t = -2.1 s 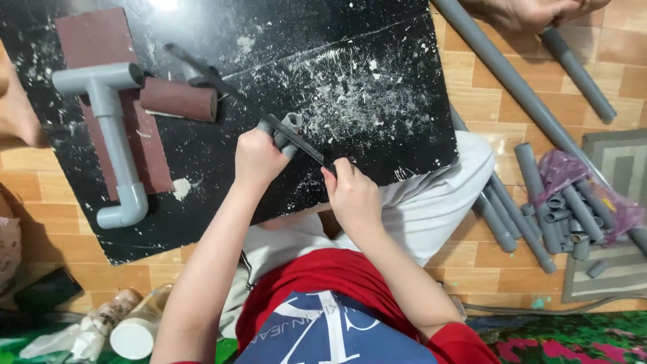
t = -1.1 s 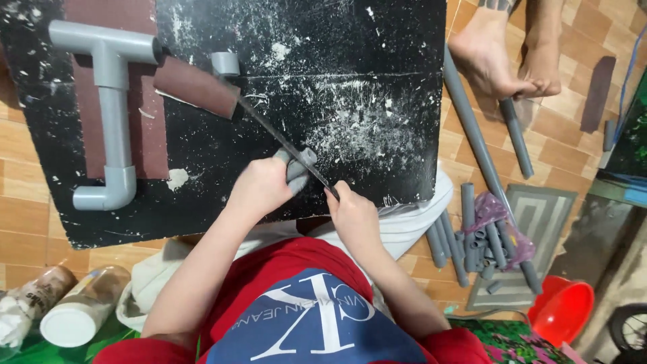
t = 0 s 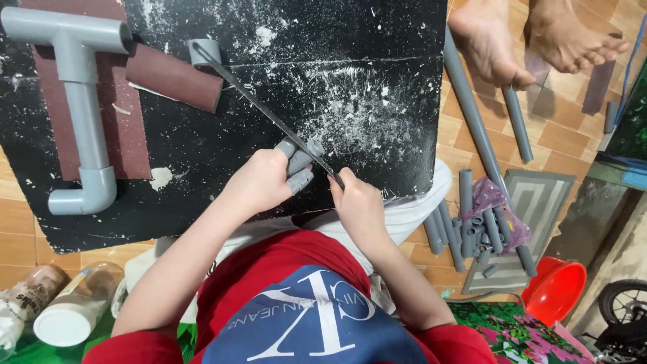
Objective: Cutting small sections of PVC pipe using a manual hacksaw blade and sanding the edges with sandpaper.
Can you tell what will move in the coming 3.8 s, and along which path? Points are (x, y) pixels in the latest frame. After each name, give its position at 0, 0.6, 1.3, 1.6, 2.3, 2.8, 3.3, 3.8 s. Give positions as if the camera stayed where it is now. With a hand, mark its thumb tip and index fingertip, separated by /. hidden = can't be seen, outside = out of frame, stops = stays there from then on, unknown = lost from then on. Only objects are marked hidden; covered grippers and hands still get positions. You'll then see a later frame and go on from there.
hacksaw blade with black handle: (271, 116) (298, 111) (305, 125) (301, 112) (307, 121) stops
short grey PVC pipe: (301, 159) (305, 141) (303, 140) (302, 135) stops
bunch of thin PVC rings: (299, 181) (303, 162) (300, 152) hidden hidden hidden hidden hidden
bunch of thin PVC rings: (286, 148) (294, 134) (289, 135) (282, 119) (283, 121) (278, 111) (285, 112) (280, 110)
left hand: (303, 174)/(281, 182) (310, 155)/(299, 131) (303, 130)/(300, 134) (300, 112)/(286, 127) (299, 109)/(283, 144) (291, 102)/(276, 130) (297, 105)/(280, 128) (290, 98)/(276, 128)
right hand: (328, 177)/(343, 191) (336, 173)/(345, 171) (323, 180)/(329, 165) (321, 182)/(323, 163) (319, 189)/(321, 169) (316, 192)/(319, 172) stops

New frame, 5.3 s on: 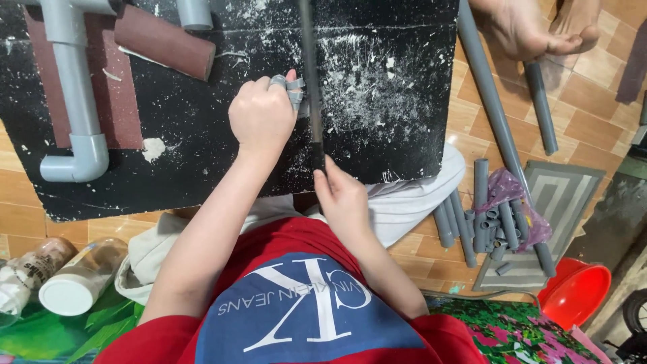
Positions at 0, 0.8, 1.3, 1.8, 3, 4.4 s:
hacksaw blade with black handle: (313, 91) (326, 96) (305, 108) (305, 109) (306, 110) (316, 63)
short grey PVC pipe: (298, 108) (283, 116) (294, 102) (293, 101) (292, 105) (304, 161)
bunch of thin PVC rings: hidden hidden (282, 103) (293, 127) (294, 132) (292, 181)
bunch of thin PVC rings: (279, 82) (243, 84) (262, 81) (276, 104) (281, 109) (281, 158)
left hand: (291, 72)/(275, 104) (242, 65)/(266, 85) (276, 77)/(278, 95) (297, 103)/(282, 100) (299, 111)/(281, 102) (305, 161)/(304, 143)
right hand: (316, 173)/(318, 152) (336, 187)/(334, 167) (338, 186)/(335, 166) (335, 181)/(334, 160) (328, 167)/(331, 151) (311, 168)/(310, 151)

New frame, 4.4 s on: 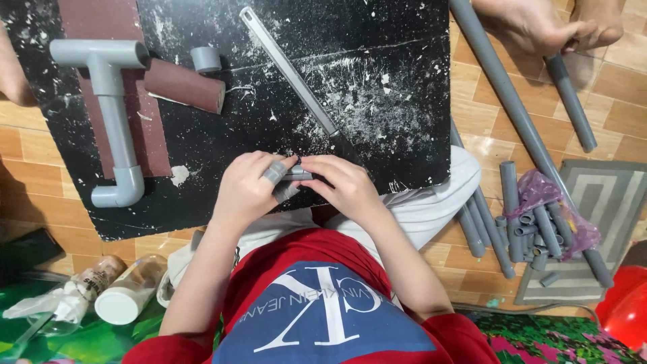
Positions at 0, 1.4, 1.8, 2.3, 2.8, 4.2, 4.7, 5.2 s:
hacksaw blade with black handle: (298, 85) (319, 138) (287, 132) (290, 132) (297, 133) (316, 73) stops
short grey PVC pipe: (296, 173) (289, 145) (291, 152) (301, 159) (302, 162) (294, 131) (292, 127) (283, 125)
bunch of thin PVC rings: (286, 192) (287, 172) (293, 177) (297, 183) (295, 188) (277, 174) (288, 197) (304, 214)
bunch of thin PVC rings: (275, 172) (269, 150) (272, 155) (281, 178) (280, 182) (261, 157) (269, 180) (268, 189)
left hand: (297, 173)/(295, 157) (295, 158)/(288, 137) (297, 162)/(289, 145) (298, 163)/(297, 157) (297, 163)/(297, 164) (278, 163)/(270, 132) (302, 182)/(294, 150) (313, 193)/(282, 157)
right hand: (304, 179)/(300, 164) (347, 183)/(352, 174) (335, 198)/(341, 189) (331, 195)/(329, 188) (331, 196)/(329, 199) (346, 146)/(357, 121) (288, 214)/(288, 183) (293, 223)/(289, 211)

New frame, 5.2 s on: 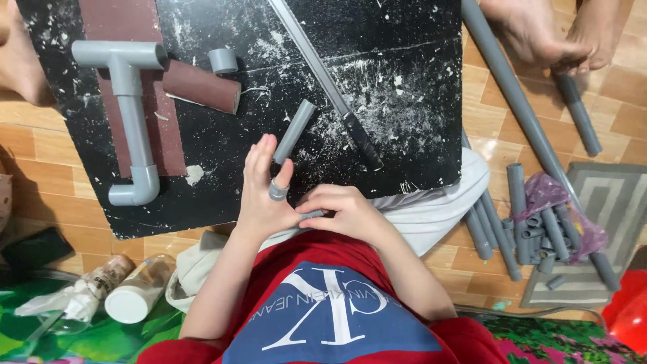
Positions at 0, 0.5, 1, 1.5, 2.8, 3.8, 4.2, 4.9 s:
bunch of thin PVC rings: (312, 215) (309, 169) (306, 127) stops
bunch of thin PVC rings: (278, 190) (258, 194) (256, 179) (303, 198) (322, 212) (322, 210) (329, 215) hidden
left hand: (321, 195)/(294, 158) (302, 211)/(285, 166) (284, 183)/(281, 153) (320, 204)/(320, 178) (335, 248)/(341, 203) (331, 237)/(338, 202) (332, 265)/(342, 210) (329, 255)/(343, 211)
right hand: (302, 225)/(298, 213) (299, 215)/(298, 206) (313, 147)/(304, 125) (302, 211)/(291, 190) (314, 216)/(305, 208) (317, 218)/(310, 206) (316, 223)/(311, 214) (329, 224)/(320, 219)

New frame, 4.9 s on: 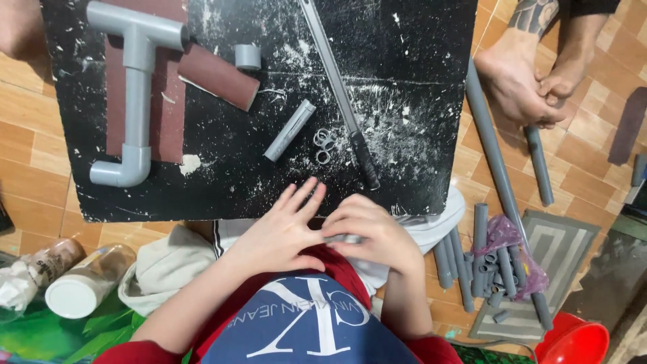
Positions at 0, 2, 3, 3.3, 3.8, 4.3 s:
hacksaw blade with black handle: (339, 91) (339, 91) (344, 97) (357, 114) (345, 118) (413, 135)
wide grey PVC collar: (248, 57) (248, 57) (292, 88) (273, 140) (267, 134) (268, 132)
left hand: (320, 272)/(338, 229) (289, 145)/(360, 141) (296, 107)/(289, 101) (278, 151)/(275, 148) (283, 158)/(275, 145) (292, 165)/(282, 151)
right hand: (330, 241)/(324, 235) (367, 195)/(385, 123) (360, 172)/(379, 160) (386, 176)/(396, 172) (369, 189)/(369, 181) (412, 212)/(417, 208)

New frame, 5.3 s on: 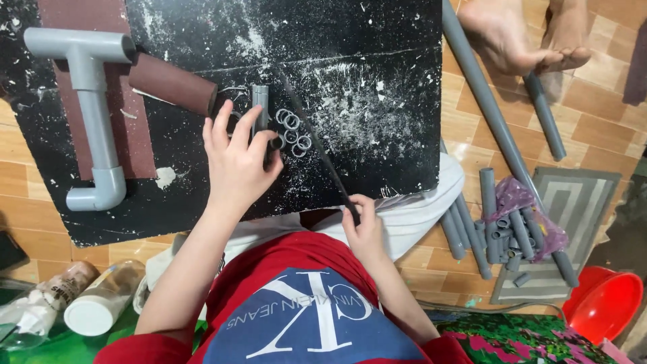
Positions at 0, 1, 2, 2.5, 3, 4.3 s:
hacksaw blade with black handle: (318, 147) (288, 153) (295, 132) (286, 134) (282, 138) (265, 160)
short grey PVC pipe: (260, 113) (260, 113) (259, 132) (243, 135) (242, 136) (228, 153)
left hand: (273, 150)/(271, 137) (283, 168)/(277, 161) (235, 152)/(238, 142) (223, 149)/(220, 138) (229, 149)/(223, 137) (230, 161)/(218, 148)
right hand: (346, 210)/(350, 198) (320, 211)/(322, 197) (334, 203)/(334, 189) (326, 201)/(326, 188) (316, 203)/(320, 199) (301, 219)/(305, 216)

